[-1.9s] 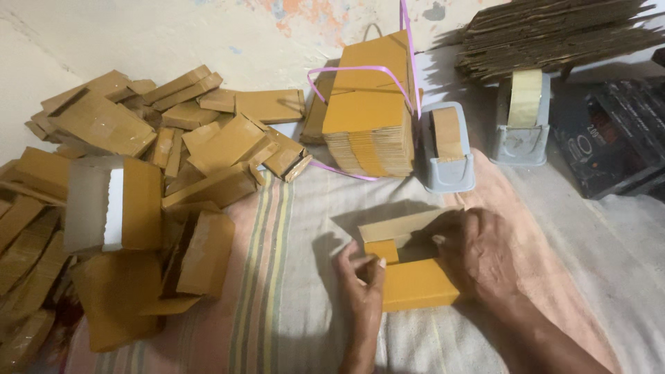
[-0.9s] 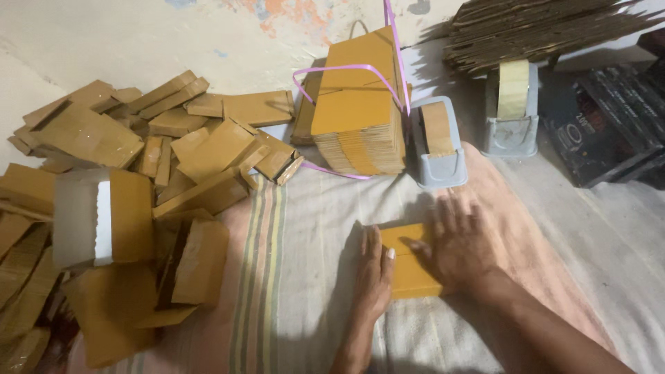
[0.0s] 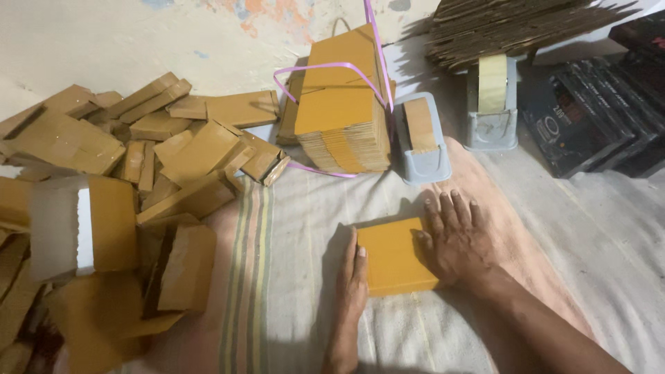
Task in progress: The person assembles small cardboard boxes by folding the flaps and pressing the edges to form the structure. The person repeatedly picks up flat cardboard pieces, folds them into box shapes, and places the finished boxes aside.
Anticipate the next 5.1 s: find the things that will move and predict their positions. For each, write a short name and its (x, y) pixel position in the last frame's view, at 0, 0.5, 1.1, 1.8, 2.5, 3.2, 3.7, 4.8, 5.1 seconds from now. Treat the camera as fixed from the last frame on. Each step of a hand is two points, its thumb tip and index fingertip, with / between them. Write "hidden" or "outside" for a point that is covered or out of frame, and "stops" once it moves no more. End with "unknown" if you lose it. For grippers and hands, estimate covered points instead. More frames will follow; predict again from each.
left hand: (361, 250)/(354, 231) (423, 229)/(412, 205) (389, 230)/(376, 228) (396, 225)/(389, 232) (380, 222)/(378, 232) (386, 227)/(382, 230) (417, 304)/(397, 231) (412, 294)/(389, 249) (413, 298)/(390, 249)
right hand: (418, 230)/(432, 196) (424, 231)/(430, 198) (421, 236)/(432, 211) (432, 231)/(444, 218) (411, 239)/(410, 229) (416, 233)/(431, 224) (429, 296)/(411, 222) (416, 297)/(410, 242) (419, 298)/(415, 245)

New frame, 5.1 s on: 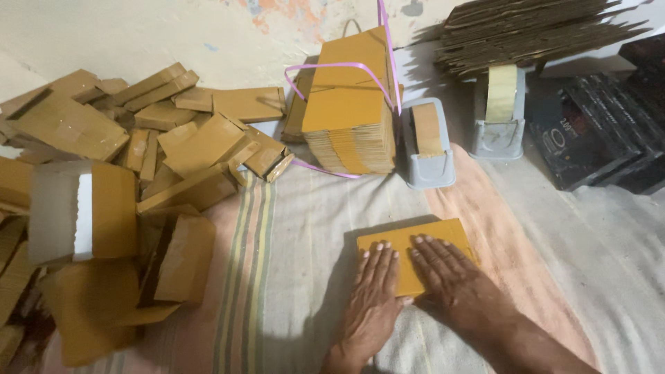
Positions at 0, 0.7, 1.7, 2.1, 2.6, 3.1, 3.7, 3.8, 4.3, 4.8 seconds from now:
left hand: (411, 302)/(391, 252) (423, 302)/(389, 250) (393, 238)/(382, 226) (389, 236)/(378, 232) (407, 236)/(397, 227) (396, 230)/(373, 223) (403, 247)/(386, 224) (400, 246)/(387, 223) (395, 250)/(383, 222) (397, 246)/(381, 223)
right hand: (417, 302)/(416, 249) (418, 312)/(417, 244) (411, 256)/(414, 219) (414, 234)/(429, 219) (413, 236)/(416, 227) (406, 238)/(434, 221) (412, 246)/(434, 213) (419, 244)/(431, 215) (434, 246)/(435, 216) (421, 247)/(437, 222)

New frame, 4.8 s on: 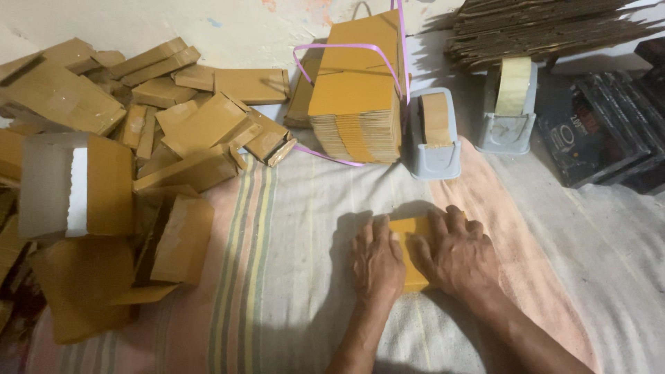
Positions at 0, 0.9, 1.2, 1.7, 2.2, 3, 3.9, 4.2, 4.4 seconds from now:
right hand: (421, 239)/(438, 215) (418, 242)/(439, 214) (434, 233)/(438, 207) (426, 242)/(441, 215) (423, 245)/(442, 217) (441, 247)/(440, 215) (433, 239)/(439, 210) stops

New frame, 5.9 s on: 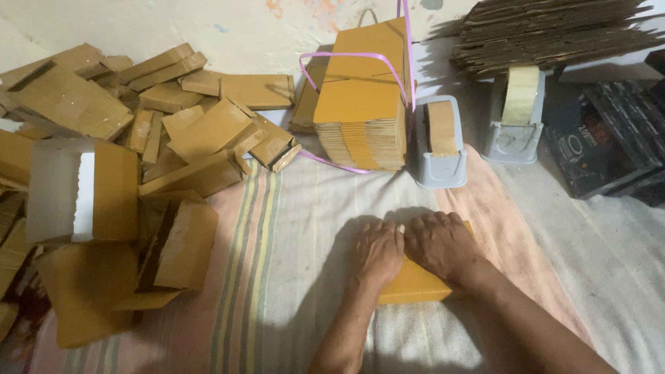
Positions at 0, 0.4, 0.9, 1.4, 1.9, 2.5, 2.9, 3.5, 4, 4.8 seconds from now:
left hand: (398, 230)/(390, 236) (402, 227)/(394, 230) (412, 241)/(403, 213) (424, 298)/(395, 236) (424, 303)/(405, 237) (406, 301)/(383, 249) (401, 253)/(385, 228) (431, 217)/(410, 213) (413, 245)/(396, 232) (374, 265)/(370, 259)
right hand: (409, 242)/(416, 227) (412, 238)/(417, 221) (419, 239)/(432, 215) (419, 300)/(419, 233) (425, 299)/(419, 232) (440, 297)/(451, 231) (445, 273)/(463, 226) (437, 261)/(447, 222) (462, 273)/(472, 236) (342, 281)/(334, 243)

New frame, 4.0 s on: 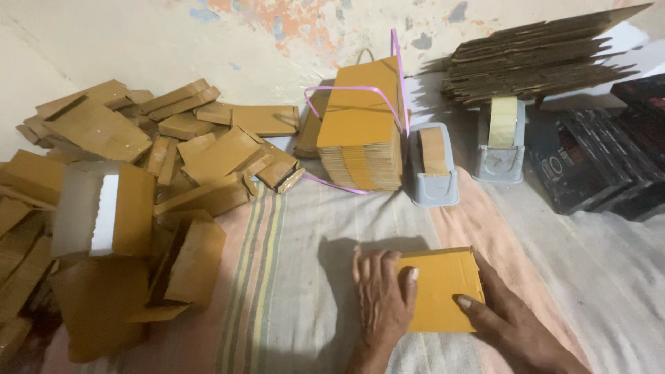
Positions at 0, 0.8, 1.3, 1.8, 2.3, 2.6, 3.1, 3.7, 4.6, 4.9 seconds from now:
larger yellow-brown cardboard box: hidden hidden hidden hidden (524, 101) (547, 73) (417, 261) (418, 252) (422, 272) (421, 278)
left hand: (412, 266)/(395, 254) (375, 287)/(371, 281) (377, 273)/(371, 285) (374, 292)/(369, 304) (379, 292)/(373, 300) (378, 286)/(373, 295) (313, 269)/(332, 254) (324, 246)/(335, 236) (368, 277)/(348, 240) (368, 284)/(368, 254)
right hand: (460, 293)/(469, 258) (344, 299)/(336, 263) (528, 156)/(527, 138) (536, 123)/(534, 110) (551, 113)/(544, 97) (608, 69)/(605, 47) (474, 299)/(480, 270) (515, 230)/(503, 217) (477, 215)/(448, 200) (472, 252)/(461, 226)

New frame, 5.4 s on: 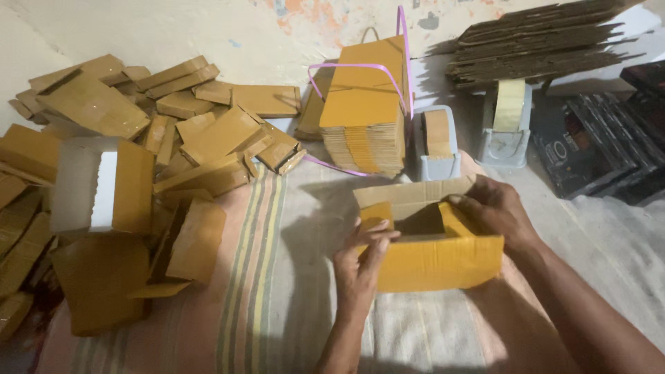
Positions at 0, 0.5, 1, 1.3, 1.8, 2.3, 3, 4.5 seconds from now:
larger yellow-brown cardboard box: (430, 239) (425, 248) (426, 254) (428, 257) (422, 259) (419, 260) (421, 259) (425, 259)
left hand: (381, 240)/(385, 236) (391, 239)/(349, 203) (386, 241)/(388, 223) (365, 251)/(376, 222) (427, 238)/(415, 210) (393, 222)/(378, 202) (388, 225)/(379, 205) (408, 215)/(398, 217)
right hand: (455, 205)/(453, 198) (464, 218)/(460, 203) (416, 265)/(401, 211) (370, 276)/(381, 226) (440, 254)/(453, 215) (441, 256)/(451, 214) (437, 252)/(448, 210) (424, 222)/(439, 220)

